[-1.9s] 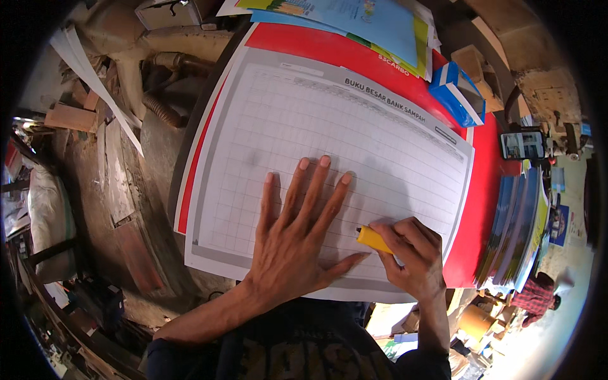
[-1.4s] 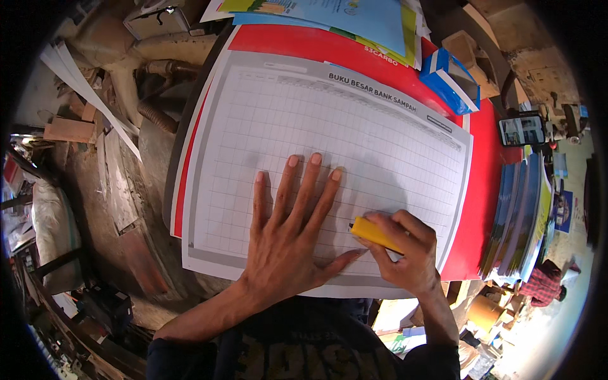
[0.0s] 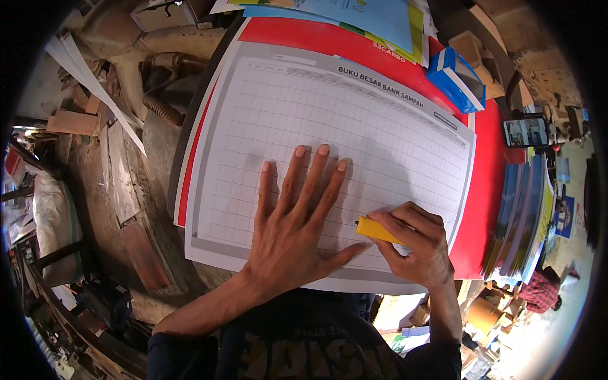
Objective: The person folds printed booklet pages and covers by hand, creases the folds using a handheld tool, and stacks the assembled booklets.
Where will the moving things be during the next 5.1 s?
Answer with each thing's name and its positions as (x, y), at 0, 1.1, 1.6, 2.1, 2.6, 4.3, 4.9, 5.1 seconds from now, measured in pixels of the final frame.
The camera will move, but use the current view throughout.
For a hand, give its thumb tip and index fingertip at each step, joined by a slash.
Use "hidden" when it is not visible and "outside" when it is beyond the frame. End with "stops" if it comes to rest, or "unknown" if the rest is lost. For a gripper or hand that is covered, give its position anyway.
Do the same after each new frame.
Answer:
yellow stapler: (382, 231) (412, 219) (373, 226) (369, 236) (444, 217) (468, 219) stops
open ledger booklet with blue and green cover: (331, 166) (331, 166) (331, 166) (331, 166) (331, 166) (331, 166) (348, 174) (360, 174)
right hand: (382, 237)/(374, 213) (409, 222)/(421, 207) (378, 234)/(373, 213) (373, 242)/(367, 227) (439, 219)/(452, 203) (467, 222)/(484, 213) (525, 178)/(539, 168) (519, 153)/(533, 148)

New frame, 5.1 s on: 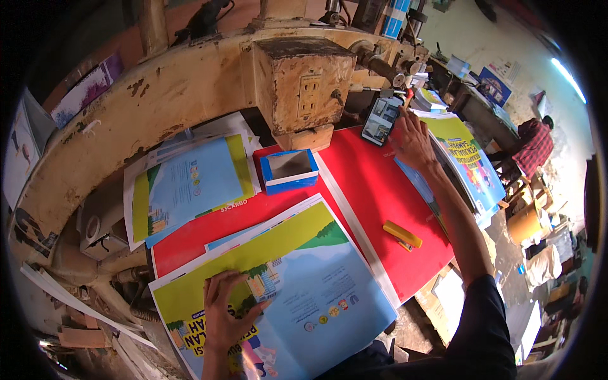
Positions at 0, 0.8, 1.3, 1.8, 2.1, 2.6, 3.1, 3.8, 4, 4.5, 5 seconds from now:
yellow stapler: (403, 236) (403, 236) (403, 236) (403, 236) (403, 236) (403, 236) (403, 236) (324, 279) (304, 279) (297, 282) (302, 272)
open ledger booklet with blue and green cover: (274, 299) (274, 299) (274, 299) (274, 299) (274, 299) (274, 299) (268, 300) (274, 314) (273, 315) (267, 315) (272, 316)
left hand: (260, 306)/(243, 279) (260, 307)/(246, 281) (260, 305)/(246, 280) (260, 305)/(245, 280) (260, 307)/(245, 281) (261, 305)/(245, 280) (263, 312)/(242, 273) (290, 317)/(263, 267) stops
right hand: (394, 137)/(398, 119) (391, 131)/(399, 114) (376, 162)/(383, 145) (365, 158)/(376, 143) (366, 157)/(378, 139) (376, 166)/(385, 147) (389, 196)/(397, 188) (318, 293)/(308, 273) (302, 293)/(286, 277) (299, 290)/(278, 280) (293, 289)/(287, 270)

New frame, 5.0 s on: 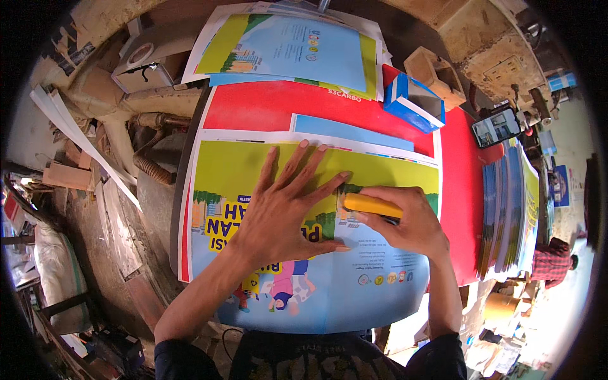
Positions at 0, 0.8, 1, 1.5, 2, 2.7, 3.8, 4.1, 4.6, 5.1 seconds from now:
yellow stapler: (371, 205) (385, 208) (386, 207) (371, 204) (368, 201) (372, 206) (364, 204) (365, 205) (390, 264) (357, 273)
left hand: (340, 247)/(348, 175) (326, 207)/(349, 192) (323, 204)/(342, 192) (313, 209)/(329, 195) (321, 203)/(322, 182) (314, 215)/(323, 182) (407, 90)/(416, 82) (406, 94)/(415, 79) (326, 306)/(342, 246) unknown
right hand: (362, 217)/(364, 194) (378, 214)/(384, 197) (379, 213)/(385, 196) (369, 213)/(374, 196) (367, 210)/(373, 194) (369, 212)/(374, 194) (361, 214)/(368, 194) (362, 215)/(367, 196) (380, 270)/(386, 246) (363, 278)/(353, 262)

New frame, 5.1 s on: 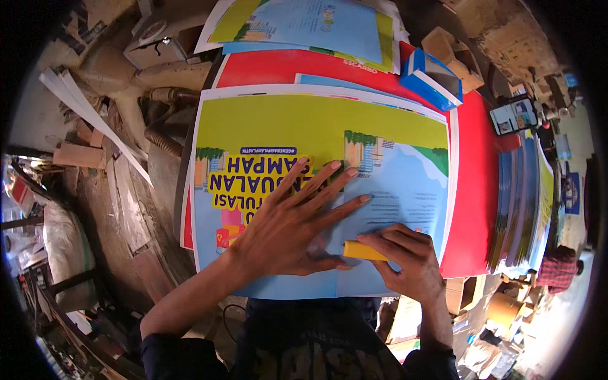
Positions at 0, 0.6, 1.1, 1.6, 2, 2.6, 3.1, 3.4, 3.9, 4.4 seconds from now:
yellow stapler: (367, 251) (372, 239) (354, 256) (388, 242) (478, 215) (494, 227) stops
right hand: (372, 257)/(362, 238) (361, 250)/(361, 227) (362, 253)/(350, 242) (378, 248)/(378, 226) (467, 210)/(475, 202) (376, 238)/(387, 221) (374, 239)/(387, 219) (371, 240)/(382, 221) (354, 272)/(364, 245) (451, 91)/(451, 86)

